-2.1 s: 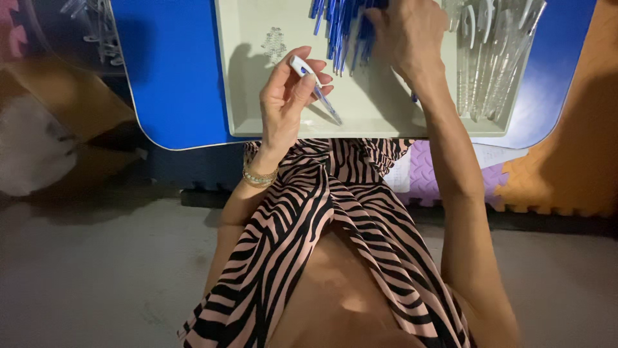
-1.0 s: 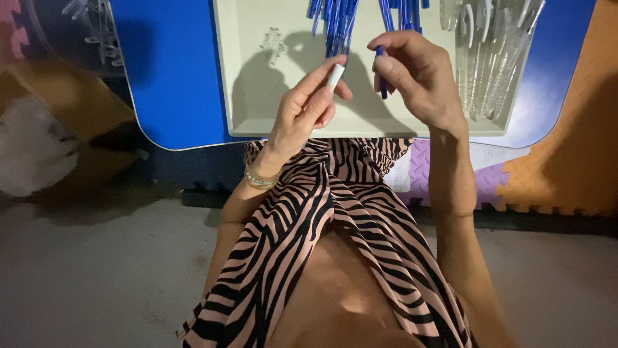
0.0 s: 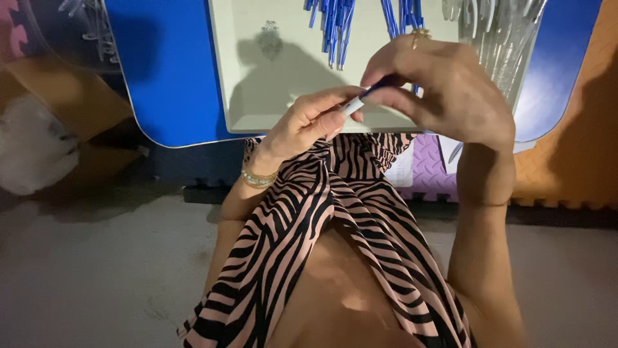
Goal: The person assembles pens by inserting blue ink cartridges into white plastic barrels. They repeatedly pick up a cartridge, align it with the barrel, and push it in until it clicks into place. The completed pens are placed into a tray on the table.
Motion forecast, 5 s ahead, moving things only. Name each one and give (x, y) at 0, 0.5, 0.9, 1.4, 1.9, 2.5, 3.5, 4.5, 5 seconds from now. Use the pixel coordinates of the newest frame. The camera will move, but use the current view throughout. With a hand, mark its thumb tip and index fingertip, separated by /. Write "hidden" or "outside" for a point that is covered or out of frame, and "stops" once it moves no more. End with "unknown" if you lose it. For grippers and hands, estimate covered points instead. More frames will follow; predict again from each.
blue pen plunger: (377, 87) (377, 79) (374, 79) (390, 75) (387, 80) (379, 81) (379, 83) (373, 100) (371, 103)
left hand: (343, 116)/(363, 91) (340, 115)/(358, 87) (343, 115)/(359, 85) (345, 119)/(357, 92) (345, 120)/(359, 94) (342, 116)/(360, 92) (343, 111)/(363, 95) (339, 117)/(367, 111) (340, 122)/(363, 112)
right hand: (369, 98)/(367, 81) (376, 74)/(374, 62) (370, 75)/(376, 64) (389, 63)/(410, 52) (386, 74)/(403, 61) (377, 73)/(392, 64) (395, 66)/(393, 62) (374, 94)/(361, 87) (371, 98)/(365, 91)

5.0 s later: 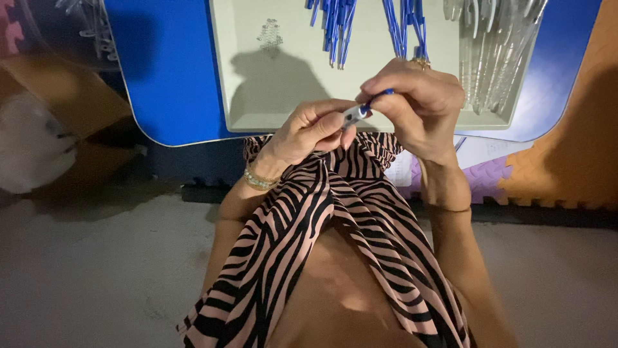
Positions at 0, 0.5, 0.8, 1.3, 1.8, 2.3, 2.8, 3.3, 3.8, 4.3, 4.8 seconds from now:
clear pen barrel with white top: (346, 120) (343, 112) (343, 107) (344, 107) (339, 117) (339, 117) (336, 107) (330, 106) (334, 112) stops
blue pen plunger: (373, 101) (376, 90) (370, 88) (372, 86) (373, 91) (367, 90) (367, 81) (368, 87) (367, 96) stops
left hand: (340, 120)/(364, 110) (341, 117)/(359, 97) (342, 111)/(356, 98) (346, 114)/(356, 87) (338, 118)/(362, 95) (337, 120)/(356, 93) (345, 113)/(351, 85) (343, 115)/(343, 87) (343, 121)/(342, 94) (342, 115)/(342, 91) (342, 117)/(346, 96)
right hand: (373, 95)/(366, 88) (369, 86)/(378, 80) (366, 84)/(371, 80) (372, 77)/(379, 74) (373, 80)/(377, 78) (370, 77)/(371, 72) (372, 72)/(377, 66) (368, 89)/(377, 75) (369, 91)/(374, 86) (361, 86)/(376, 85) (358, 96)/(369, 87)

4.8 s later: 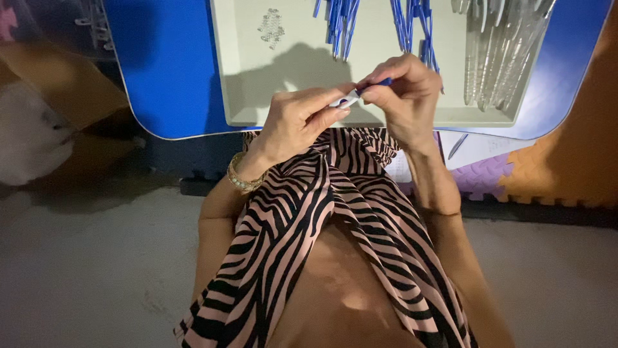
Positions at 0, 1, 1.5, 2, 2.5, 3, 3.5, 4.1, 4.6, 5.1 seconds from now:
clear pen barrel with white top: (336, 104) (331, 98) (329, 99) (332, 102) (336, 106) (338, 106) (338, 107) (335, 107) (338, 86) (281, 53)
blue pen plunger: (372, 87) (388, 68) (386, 65) (381, 68) (377, 78) (377, 80) (377, 80) (369, 77) (373, 37) hidden
left hand: (346, 111)/(351, 90) (331, 98)/(353, 77) (329, 96)/(352, 80) (336, 106)/(354, 82) (338, 111)/(356, 87) (340, 114)/(358, 91) (343, 116)/(358, 89) (341, 110)/(358, 84) (348, 80)/(369, 49) (282, 46)/(303, 29)
right hand: (363, 90)/(374, 80) (401, 56)/(400, 43) (396, 55)/(395, 42) (386, 58)/(388, 45) (376, 70)/(375, 59) (375, 77)/(384, 61) (370, 78)/(386, 65) (371, 78)/(380, 62) (387, 67)/(380, 25) (396, 62)/(390, 52)

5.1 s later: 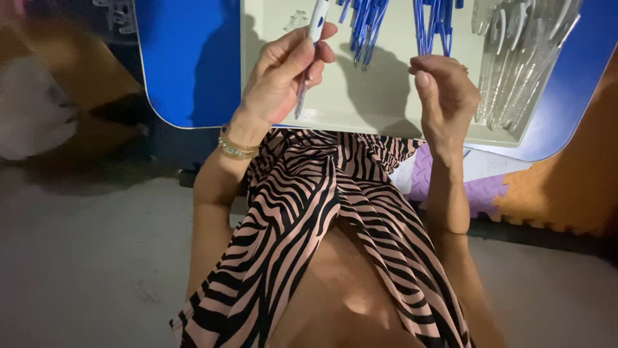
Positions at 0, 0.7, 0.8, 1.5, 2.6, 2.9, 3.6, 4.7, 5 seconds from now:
thin blue ink cartridge: hidden hidden hidden (380, 87) (250, 44) (263, 41) (262, 44) (279, 41) (282, 42)
right hand: (420, 73)/(414, 63) (437, 77)/(448, 67) (438, 81)/(449, 77) (387, 104)/(391, 100) (320, 47)/(323, 40) (335, 48)/(322, 39) (336, 42)/(330, 35) (329, 71)/(329, 64) (338, 71)/(338, 65)

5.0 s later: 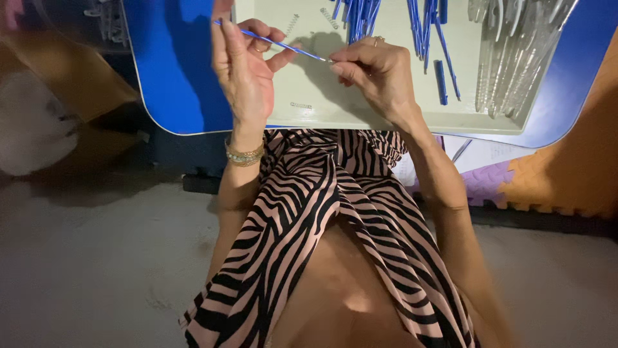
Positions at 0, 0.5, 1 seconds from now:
thin blue ink cartridge: (273, 42) (287, 45) (307, 47)
small metal spring: (331, 62) (324, 66) (342, 78)
left hand: (228, 28)/outside (288, 46)/(290, 14) (311, 48)/(310, 18)
right hand: (332, 68)/(331, 62) (322, 73)/(330, 67) (453, 42)/(454, 43)

